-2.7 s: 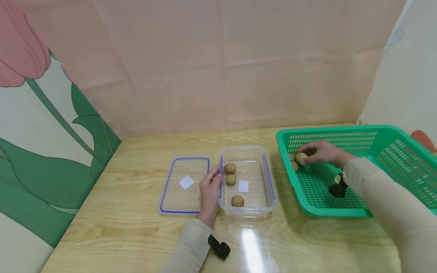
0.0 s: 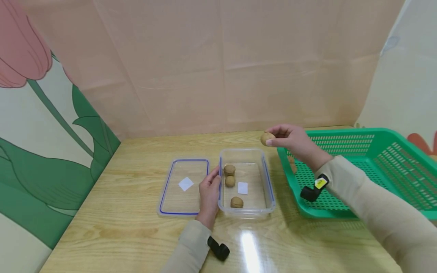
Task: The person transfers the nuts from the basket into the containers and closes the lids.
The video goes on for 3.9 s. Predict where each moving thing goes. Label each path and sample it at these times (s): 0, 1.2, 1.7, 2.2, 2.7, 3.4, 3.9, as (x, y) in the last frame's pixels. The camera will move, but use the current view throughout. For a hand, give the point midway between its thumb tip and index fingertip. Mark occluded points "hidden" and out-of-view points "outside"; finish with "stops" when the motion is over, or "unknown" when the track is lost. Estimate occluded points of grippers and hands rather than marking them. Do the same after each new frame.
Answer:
walnut: (267, 139) (232, 162) (229, 176) (229, 186) (228, 188) stops
right hand: (274, 138) (238, 160) (234, 176) (235, 187) (236, 190) (235, 187) (241, 159)

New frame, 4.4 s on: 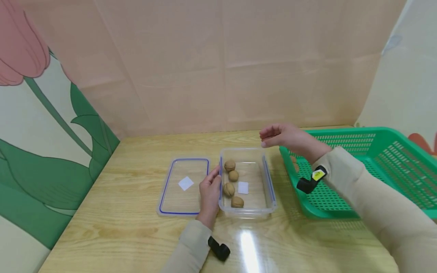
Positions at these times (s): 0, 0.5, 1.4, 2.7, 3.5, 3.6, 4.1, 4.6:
walnut: (296, 168) (296, 168) (296, 168) hidden (295, 157) (295, 156) (299, 145) (295, 143)
right hand: (269, 140) (288, 142) (301, 159) (299, 168) (300, 155) (301, 153) (304, 143) (301, 140)

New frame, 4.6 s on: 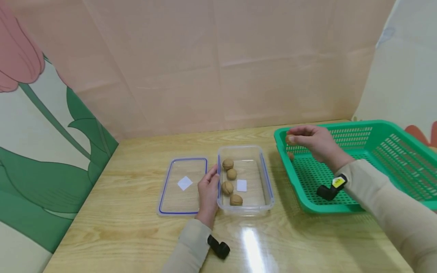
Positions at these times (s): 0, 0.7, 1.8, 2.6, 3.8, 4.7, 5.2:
walnut: (290, 140) (274, 140) (239, 157) (227, 166) (227, 178) stops
right hand: (297, 136) (281, 136) (244, 155) (232, 165) (230, 164) (267, 141) (285, 138)

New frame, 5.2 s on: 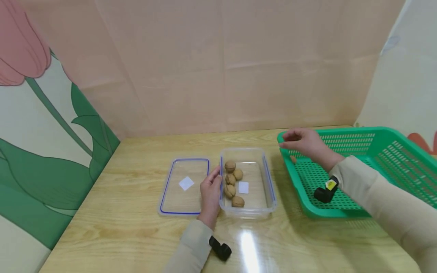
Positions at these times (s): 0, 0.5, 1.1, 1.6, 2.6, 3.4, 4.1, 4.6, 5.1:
walnut: (293, 159) (293, 159) (294, 159) (294, 159) (290, 145) (288, 135) (271, 137) (259, 145) (243, 157)
right hand: (289, 141) (300, 148) (298, 157) (298, 160) (296, 144) (294, 134) (279, 136) (266, 144) (248, 156)

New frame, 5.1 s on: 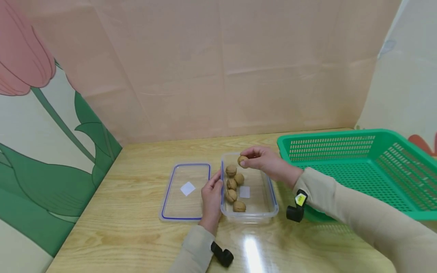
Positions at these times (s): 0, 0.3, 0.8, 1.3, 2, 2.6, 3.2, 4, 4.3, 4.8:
walnut: (243, 161) (234, 168) (231, 178) (228, 183) stops
clear plastic lid with blue seal: (187, 191) (187, 191) (187, 191) (187, 191) (187, 191) (187, 191) (187, 190) (181, 192) (175, 188) (195, 176)
left hand: (229, 175) (229, 174) (230, 174) (230, 175) (223, 173) (177, 168) (170, 182) (166, 190) (160, 186) (176, 175)
right hand: (249, 160) (241, 166) (236, 177) (235, 184) (234, 165) (202, 165) (210, 183) (213, 189) (208, 183) (229, 170)

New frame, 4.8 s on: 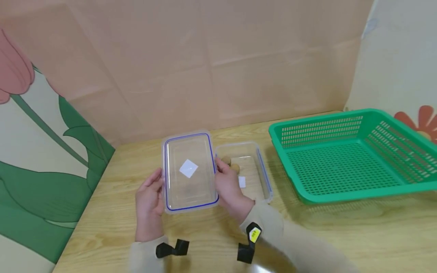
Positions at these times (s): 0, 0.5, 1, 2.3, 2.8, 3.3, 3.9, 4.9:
clear plastic lid with blue seal: (189, 171) (231, 161) (242, 151) (239, 147) (243, 150) (240, 157) (235, 166) (242, 172)
left hand: (170, 172) (212, 161) (223, 151) (210, 156) (212, 158) (215, 158) (213, 167) (225, 177)
right hand: (223, 163) (264, 156) (277, 149) (280, 148) (281, 146) (280, 152) (273, 163) (277, 171)

